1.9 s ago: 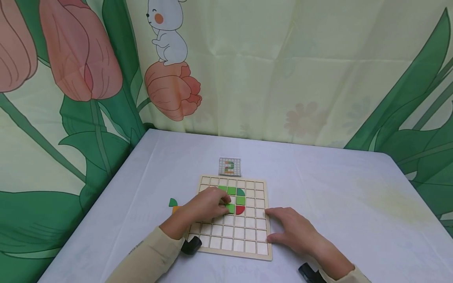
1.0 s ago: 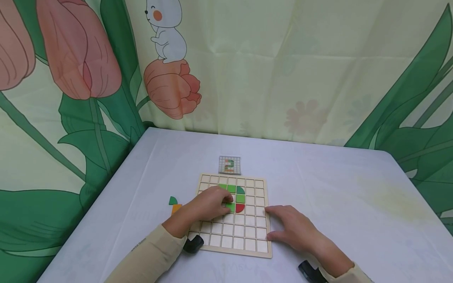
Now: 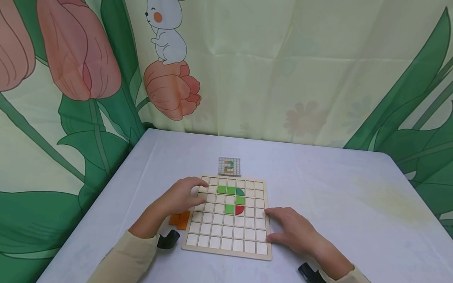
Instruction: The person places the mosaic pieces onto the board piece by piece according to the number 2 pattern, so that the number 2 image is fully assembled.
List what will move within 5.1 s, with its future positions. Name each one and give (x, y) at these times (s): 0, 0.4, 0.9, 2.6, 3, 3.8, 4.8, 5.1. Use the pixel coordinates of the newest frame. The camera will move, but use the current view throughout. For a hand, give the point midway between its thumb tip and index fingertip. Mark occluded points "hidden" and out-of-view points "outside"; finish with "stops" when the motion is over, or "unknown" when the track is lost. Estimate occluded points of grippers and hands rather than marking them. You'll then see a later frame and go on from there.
dark green quarter-circle tile: (172, 202) (172, 202) (172, 202) (172, 199) (172, 198) (176, 197) (204, 203) (211, 206)
left hand: (209, 194) (196, 193) (184, 198) (175, 202) (175, 202) (179, 200) (207, 206) (214, 208)

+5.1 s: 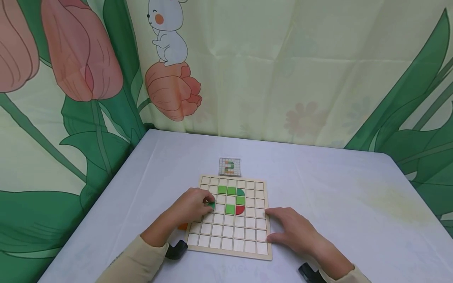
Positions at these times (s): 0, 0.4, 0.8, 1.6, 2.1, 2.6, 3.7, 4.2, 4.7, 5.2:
dark green quarter-circle tile: (212, 206) (218, 207) stops
left hand: (215, 208) (221, 209) (223, 210) (226, 209) (224, 210) (216, 207) (195, 203) (190, 207) (184, 210) (180, 209)

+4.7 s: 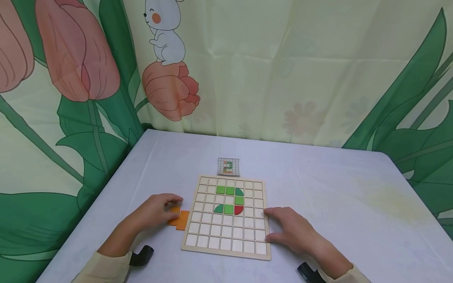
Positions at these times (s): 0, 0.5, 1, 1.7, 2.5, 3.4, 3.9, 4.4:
orange square tile: (175, 210) (175, 210) (175, 209) (176, 206) (176, 205) (178, 204) (179, 201) (186, 203)

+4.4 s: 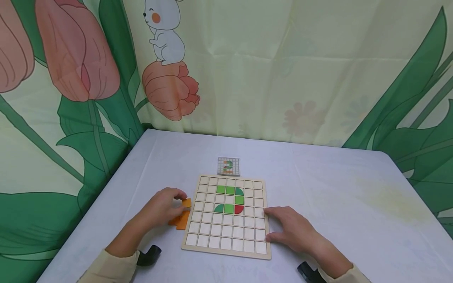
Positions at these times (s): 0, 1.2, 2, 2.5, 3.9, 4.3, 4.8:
orange square tile: (186, 203) (208, 214) (216, 219) stops
left hand: (188, 205) (210, 217) (217, 222) (217, 219) (219, 220) (219, 218) (211, 213)

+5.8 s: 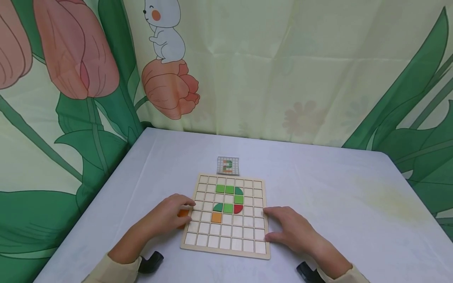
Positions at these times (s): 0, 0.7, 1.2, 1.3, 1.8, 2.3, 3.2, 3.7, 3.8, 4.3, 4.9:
orange square tile: (183, 213) (183, 213) (183, 213) (183, 213) (184, 214) (183, 212) (184, 209) (185, 207) (186, 207) (189, 209) (192, 209)
left hand: (194, 214) (186, 214) (184, 214) (184, 214) (186, 215) (184, 214) (184, 211) (185, 210) (185, 210) (190, 212) (191, 211)

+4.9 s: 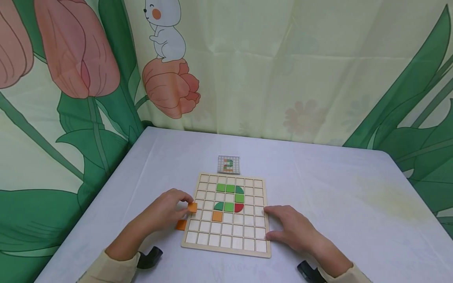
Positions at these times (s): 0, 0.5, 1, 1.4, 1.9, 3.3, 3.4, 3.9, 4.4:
orange square tile: (193, 208) (197, 212) (202, 216) (205, 220) (208, 223) (213, 226) stops
left hand: (192, 210) (197, 213) (201, 218) (206, 221) (209, 224) (214, 228) stops

